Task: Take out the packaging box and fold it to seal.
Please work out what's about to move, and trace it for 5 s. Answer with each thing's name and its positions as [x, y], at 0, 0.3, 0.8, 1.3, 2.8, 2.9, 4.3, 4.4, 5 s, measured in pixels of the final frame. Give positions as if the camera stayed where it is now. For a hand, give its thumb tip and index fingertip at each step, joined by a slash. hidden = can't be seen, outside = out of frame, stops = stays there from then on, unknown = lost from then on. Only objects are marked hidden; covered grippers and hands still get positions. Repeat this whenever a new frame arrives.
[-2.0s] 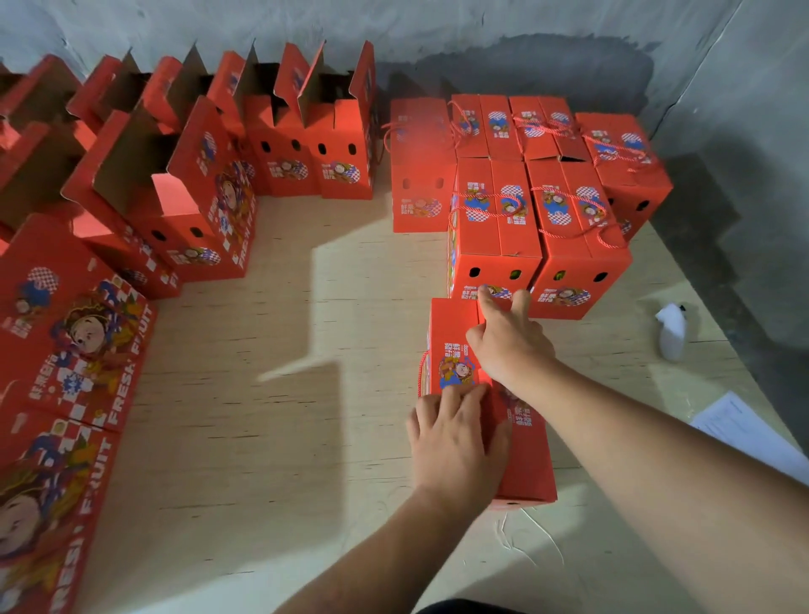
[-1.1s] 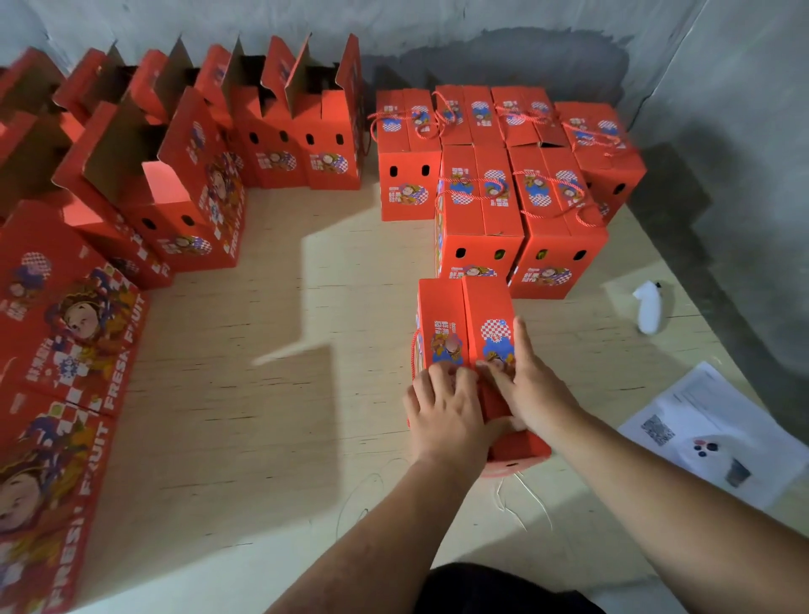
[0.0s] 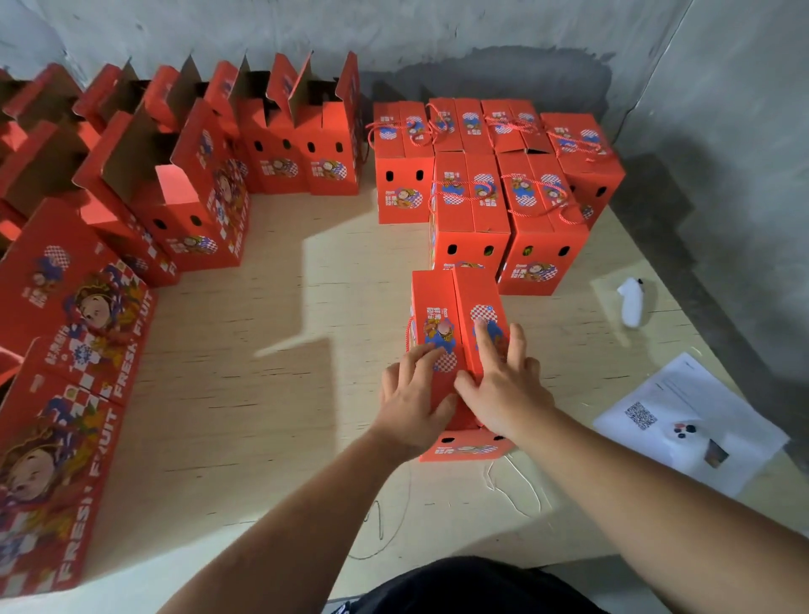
red cardboard fruit box: [463, 363] [467, 364] [480, 369] [476, 366] [470, 369] [471, 368] [446, 338] [432, 326] [391, 309]
left hand: [455, 394]/[443, 349] [473, 394]/[473, 364] [460, 428]/[498, 380] [472, 439]/[500, 374] [425, 339]/[417, 334] [422, 322]/[417, 313] [449, 374]/[401, 325] [425, 359]/[393, 324] [367, 335]/[357, 322]
right hand: [461, 370]/[480, 321] [481, 386]/[504, 336] [506, 389]/[509, 337] [509, 385]/[515, 337] [519, 350]/[513, 363] [527, 333]/[524, 341] [418, 195]/[404, 182] [386, 182]/[373, 176] [393, 347]/[437, 275]

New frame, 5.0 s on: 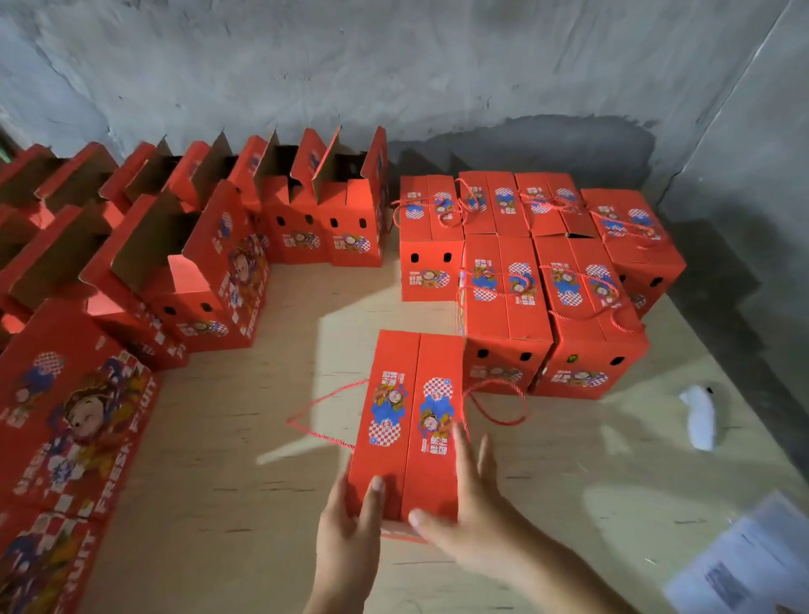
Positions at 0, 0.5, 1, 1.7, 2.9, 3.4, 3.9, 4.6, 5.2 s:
red cardboard fruit box: [410, 430] [423, 332] [428, 305] stops
red cardboard fruit box: [354, 208] [354, 208] [354, 208] [353, 199] [343, 297] [371, 455] [458, 534] [475, 534] [474, 528]
left hand: [379, 480]/[369, 457] [398, 354]/[396, 342] [415, 315]/[406, 306] [388, 213]/[367, 194] [358, 316]/[375, 308] [420, 546]/[437, 531] outside [479, 480]/[451, 425] [481, 470]/[458, 450]
right hand: [409, 509]/[466, 412] [419, 381]/[436, 326] [429, 347]/[439, 294] [383, 317]/[396, 292] [386, 333]/[390, 322] [398, 448]/[416, 391] [539, 566]/[518, 466] [487, 468]/[500, 421] [486, 462]/[490, 397]

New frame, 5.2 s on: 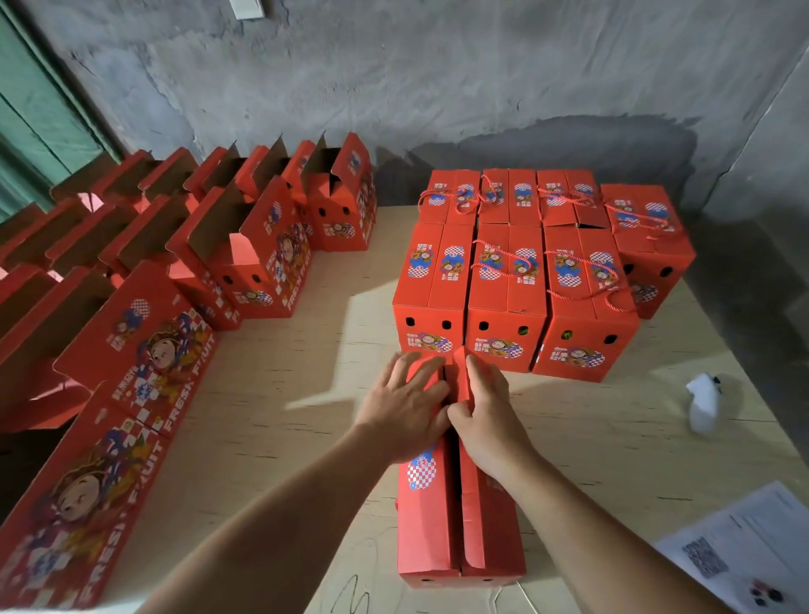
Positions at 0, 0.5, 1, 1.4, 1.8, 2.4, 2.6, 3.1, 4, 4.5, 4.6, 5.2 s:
red cardboard fruit box: [458, 471] [454, 462] [452, 458] [453, 462] [454, 465] [455, 472] [454, 473] [451, 466] [454, 479] [474, 449] [476, 444] [501, 435]
left hand: [453, 404]/[441, 394] [453, 406]/[442, 395] [443, 385]/[438, 376] [436, 376]/[431, 356] [440, 441]/[439, 400] [446, 462]/[438, 410] [455, 485]/[428, 430] [398, 469]/[424, 473] [453, 382]/[445, 407] [462, 486]/[444, 440] [465, 473]/[447, 433] [486, 473]/[464, 428]
right hand: [459, 400]/[469, 348] [457, 402]/[463, 353] [456, 404]/[465, 357] [448, 410]/[455, 359] [447, 410]/[454, 365] [443, 404]/[451, 372] [444, 417]/[451, 384] [496, 452]/[469, 481] [446, 389]/[449, 345] [442, 361]/[432, 324] [446, 370]/[442, 333] [501, 460]/[516, 440]

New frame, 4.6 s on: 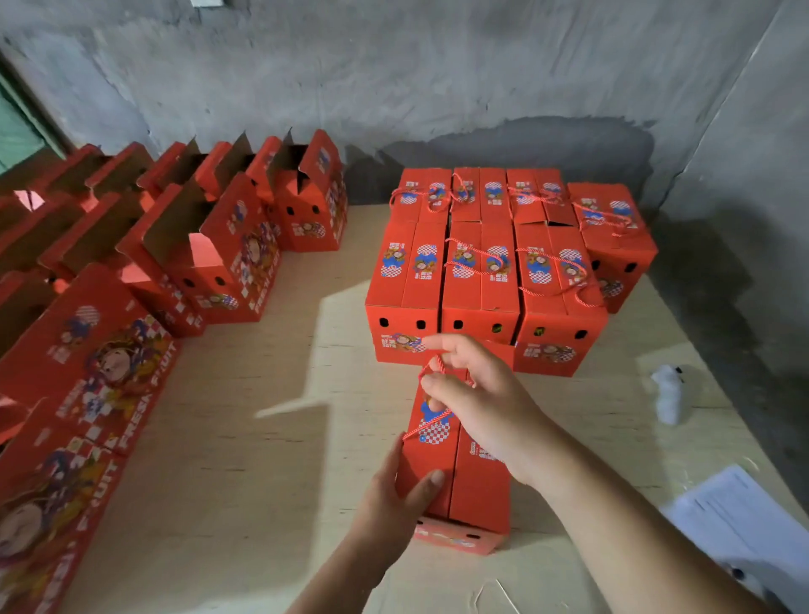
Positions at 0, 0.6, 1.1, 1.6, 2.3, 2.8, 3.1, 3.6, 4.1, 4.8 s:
red cardboard fruit box: [455, 449] [472, 438] [616, 447] [666, 349] [641, 319] [628, 300] [634, 292] [636, 300] stops
left hand: [444, 476]/[425, 436] [465, 476]/[442, 430] [604, 520]/[578, 429] [668, 381]/[641, 324] [622, 348]/[637, 327] [610, 318]/[625, 304] [596, 322]/[608, 311] [351, 366]/[358, 344] [232, 275]/[211, 242] [228, 248]/[217, 237]
right hand: [422, 372]/[417, 334] [480, 462]/[494, 440] [629, 472]/[647, 448] [695, 345]/[694, 338] [659, 312]/[656, 311] [646, 290]/[657, 295] [612, 293]/[632, 281] [425, 360]/[428, 325] [333, 343]/[334, 308] [394, 346]/[402, 301]

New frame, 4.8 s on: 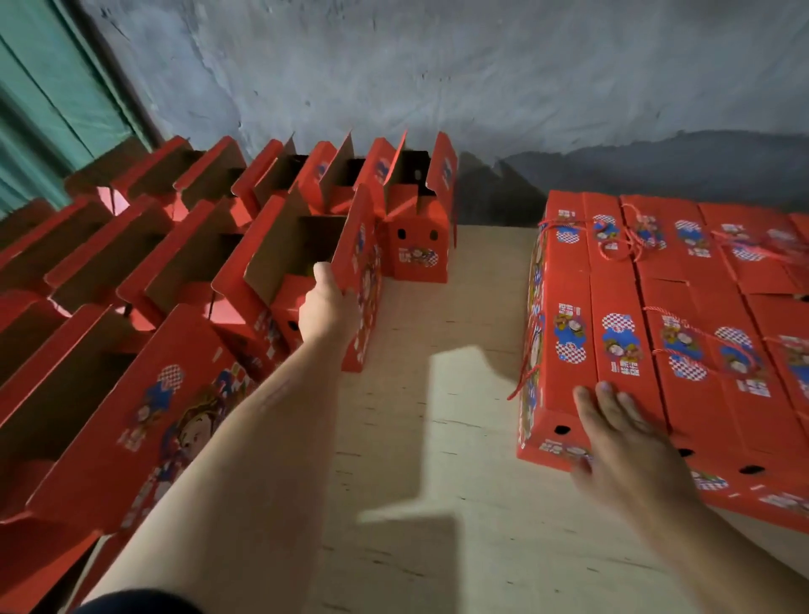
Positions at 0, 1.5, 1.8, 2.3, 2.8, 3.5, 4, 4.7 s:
red cardboard fruit box: [313, 279] outside outside outside outside outside outside outside
left hand: [345, 294]/[332, 278] outside outside outside outside outside outside outside
right hand: [579, 472]/[590, 401] outside outside/[674, 570] outside outside outside outside outside

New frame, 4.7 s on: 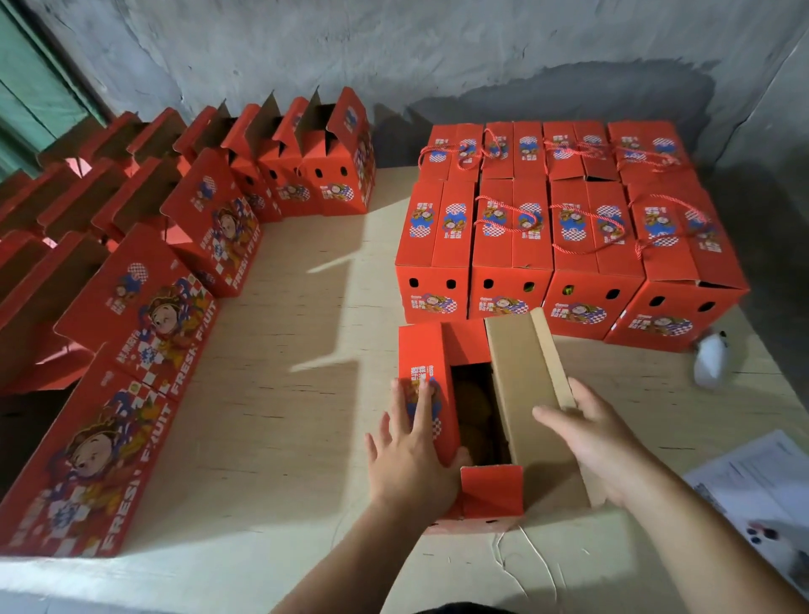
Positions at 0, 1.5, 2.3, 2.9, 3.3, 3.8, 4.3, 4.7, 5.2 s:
red cardboard fruit box: [465, 423] [455, 429] [446, 427] [446, 425] [429, 430] [411, 422] [439, 427] stops
left hand: [460, 446]/[426, 378] [443, 449]/[436, 388] [448, 438]/[437, 389] [408, 416]/[398, 366] [337, 399]/[342, 373] [360, 454]/[355, 380] [409, 362]/[404, 314] [437, 386]/[433, 347] [435, 369]/[446, 353]
right hand: [530, 407]/[541, 380] [465, 539]/[456, 476] [453, 386]/[479, 345] [525, 380]/[541, 324] [448, 368]/[463, 344] [398, 479]/[420, 405] [401, 413]/[432, 348] [438, 400]/[441, 355] [421, 402]/[432, 355]

